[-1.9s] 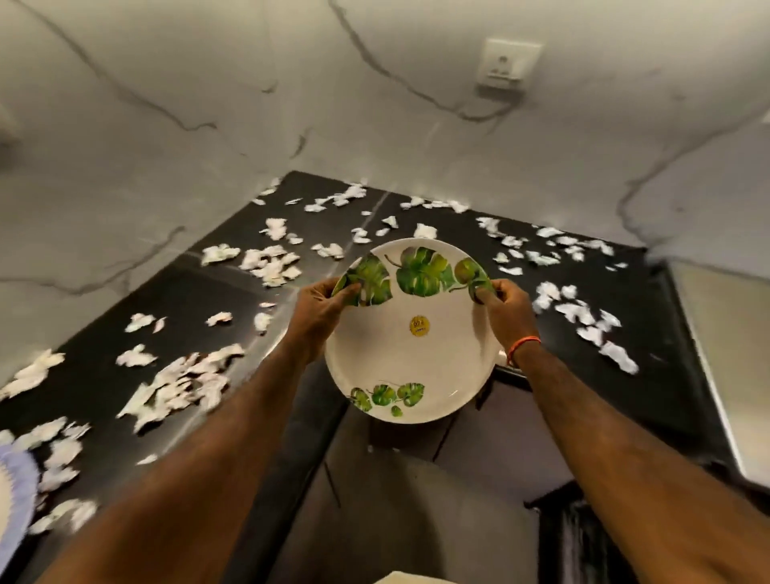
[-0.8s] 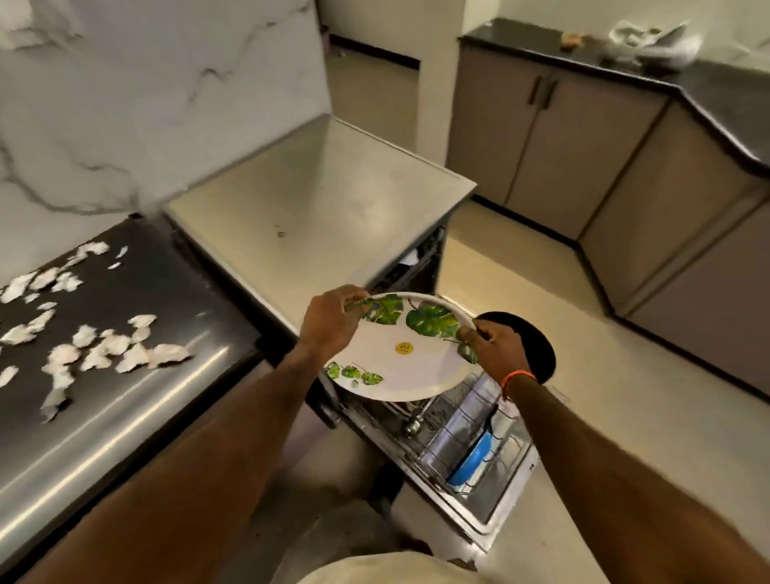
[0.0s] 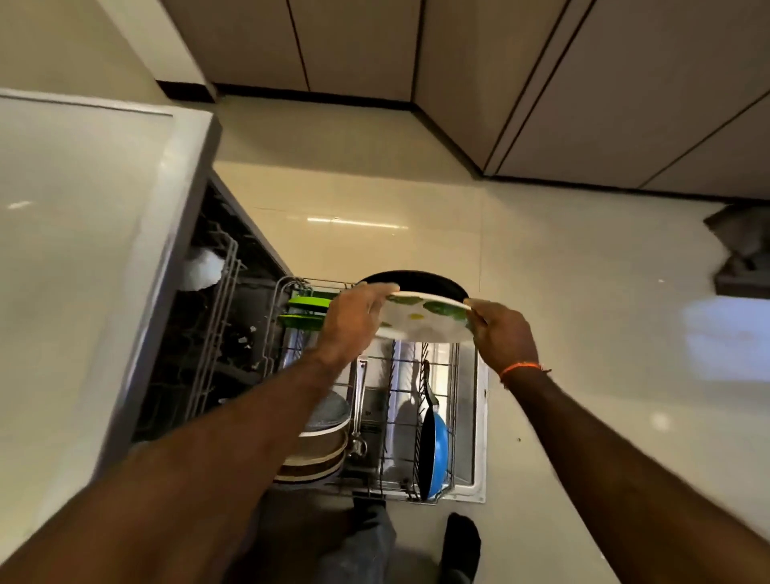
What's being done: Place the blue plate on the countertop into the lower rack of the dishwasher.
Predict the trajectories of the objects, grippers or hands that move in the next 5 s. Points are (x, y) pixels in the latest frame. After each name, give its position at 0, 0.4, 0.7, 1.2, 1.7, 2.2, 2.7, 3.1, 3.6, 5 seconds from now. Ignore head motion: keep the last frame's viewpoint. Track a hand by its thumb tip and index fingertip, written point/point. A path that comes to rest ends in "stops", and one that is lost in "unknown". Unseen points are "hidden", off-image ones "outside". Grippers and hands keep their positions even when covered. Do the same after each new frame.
left hand: (381, 300)/(395, 284) (393, 298)/(403, 285) (381, 309)/(380, 285) (373, 357)/(364, 331) outside outside unknown
right hand: (470, 319)/(466, 305) (468, 311)/(464, 302) (460, 317)/(461, 304) (446, 360)/(447, 332) (335, 534)/(333, 520) outside unknown

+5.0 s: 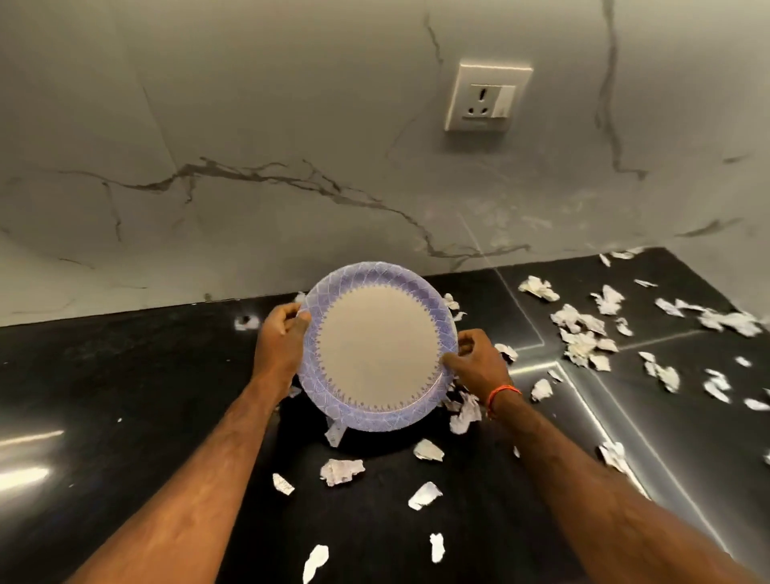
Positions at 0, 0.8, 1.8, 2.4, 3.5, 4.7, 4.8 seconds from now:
blue-rimmed plate: (377, 347) outside hidden hidden hidden hidden hidden
left hand: (307, 311)/(308, 308) (712, 466)/(721, 479) unknown
right hand: (443, 357)/(455, 342) outside unknown

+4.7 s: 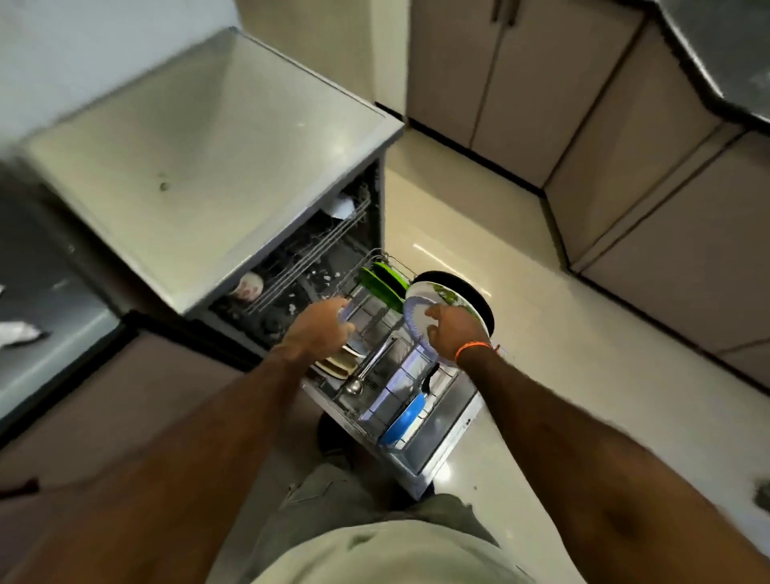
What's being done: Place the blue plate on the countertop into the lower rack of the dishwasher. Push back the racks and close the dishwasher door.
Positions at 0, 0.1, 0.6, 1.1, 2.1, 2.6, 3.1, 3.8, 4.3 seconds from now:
lower wire dishwasher rack: (385, 359) (385, 359) (385, 359) (385, 359) (387, 351) (369, 339) (336, 302) (309, 283) (314, 285)
left hand: (351, 326)/(342, 308) (335, 345)/(321, 321) (290, 464)/(281, 444) (375, 529)/(360, 504) (446, 397)/(429, 382) (417, 382)/(412, 370) (366, 339)/(365, 329) (336, 315)/(312, 292) (368, 337)/(346, 319)
right hand: (435, 329)/(431, 316) (430, 332)/(425, 323) (391, 388)/(378, 365) (470, 437)/(454, 415) (469, 378)/(447, 380) (444, 361)/(426, 366) (390, 321)/(376, 325) (334, 281)/(325, 279) (381, 313)/(364, 300)

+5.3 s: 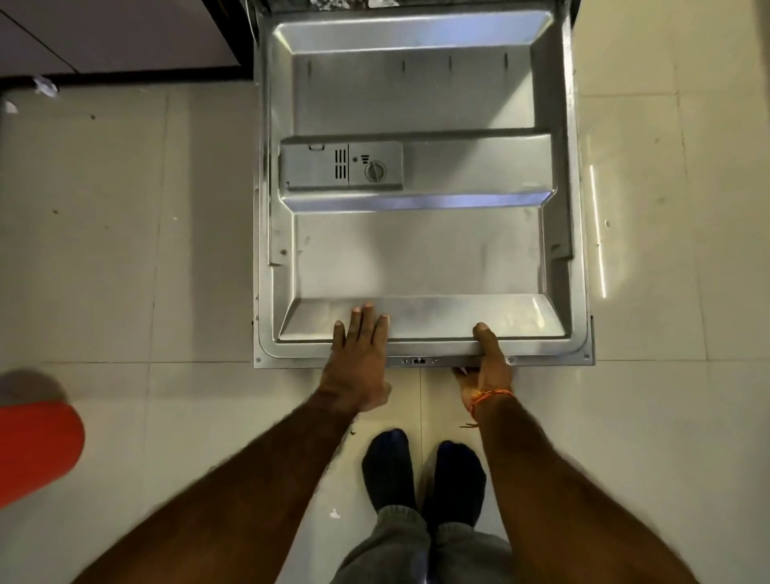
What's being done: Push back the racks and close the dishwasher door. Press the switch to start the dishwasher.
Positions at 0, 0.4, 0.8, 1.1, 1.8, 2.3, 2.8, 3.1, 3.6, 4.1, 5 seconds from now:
steel dishwasher door: (419, 199) (422, 180) outside outside outside outside outside hidden hidden hidden hidden
left hand: (391, 383)/(381, 311) (388, 389)/(365, 299) (330, 173)/outside unknown
right hand: (471, 327)/(482, 337) (514, 306)/(517, 336) outside unknown

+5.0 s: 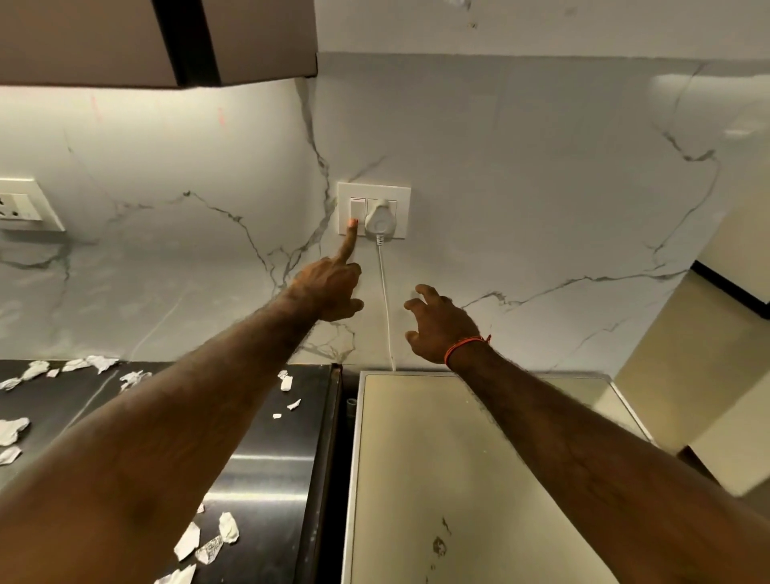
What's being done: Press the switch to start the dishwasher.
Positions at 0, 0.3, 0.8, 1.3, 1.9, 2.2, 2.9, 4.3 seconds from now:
left hand: (361, 301)/(352, 282) (368, 331)/(363, 301) (402, 528)/(382, 460) outside outside outside outside outside
right hand: (409, 335)/(409, 304) (421, 354)/(419, 322) (465, 487)/(455, 437) outside outside outside outside outside

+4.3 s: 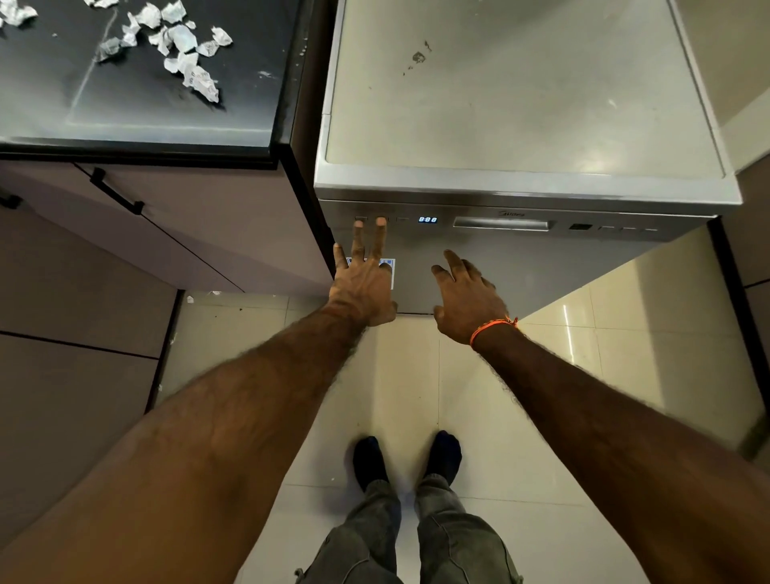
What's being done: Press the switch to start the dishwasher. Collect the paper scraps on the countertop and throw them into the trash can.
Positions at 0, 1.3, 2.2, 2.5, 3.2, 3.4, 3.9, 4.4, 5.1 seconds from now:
left hand: (396, 307)/(387, 273) (432, 304)/(425, 249) (583, 321)/(578, 260) (574, 311)/(568, 251) (566, 313)/(553, 251) (549, 314)/(523, 249) (390, 286)/(341, 232) (206, 206)/(154, 152) (158, 112)/(128, 82)
right hand: (437, 308)/(438, 265) (461, 307)/(470, 261) (615, 303)/(634, 254) (598, 287)/(610, 249) (606, 291)/(606, 259) (590, 289)/(580, 252) (441, 267)/(420, 222) (275, 180)/(263, 140) (172, 74)/(200, 44)

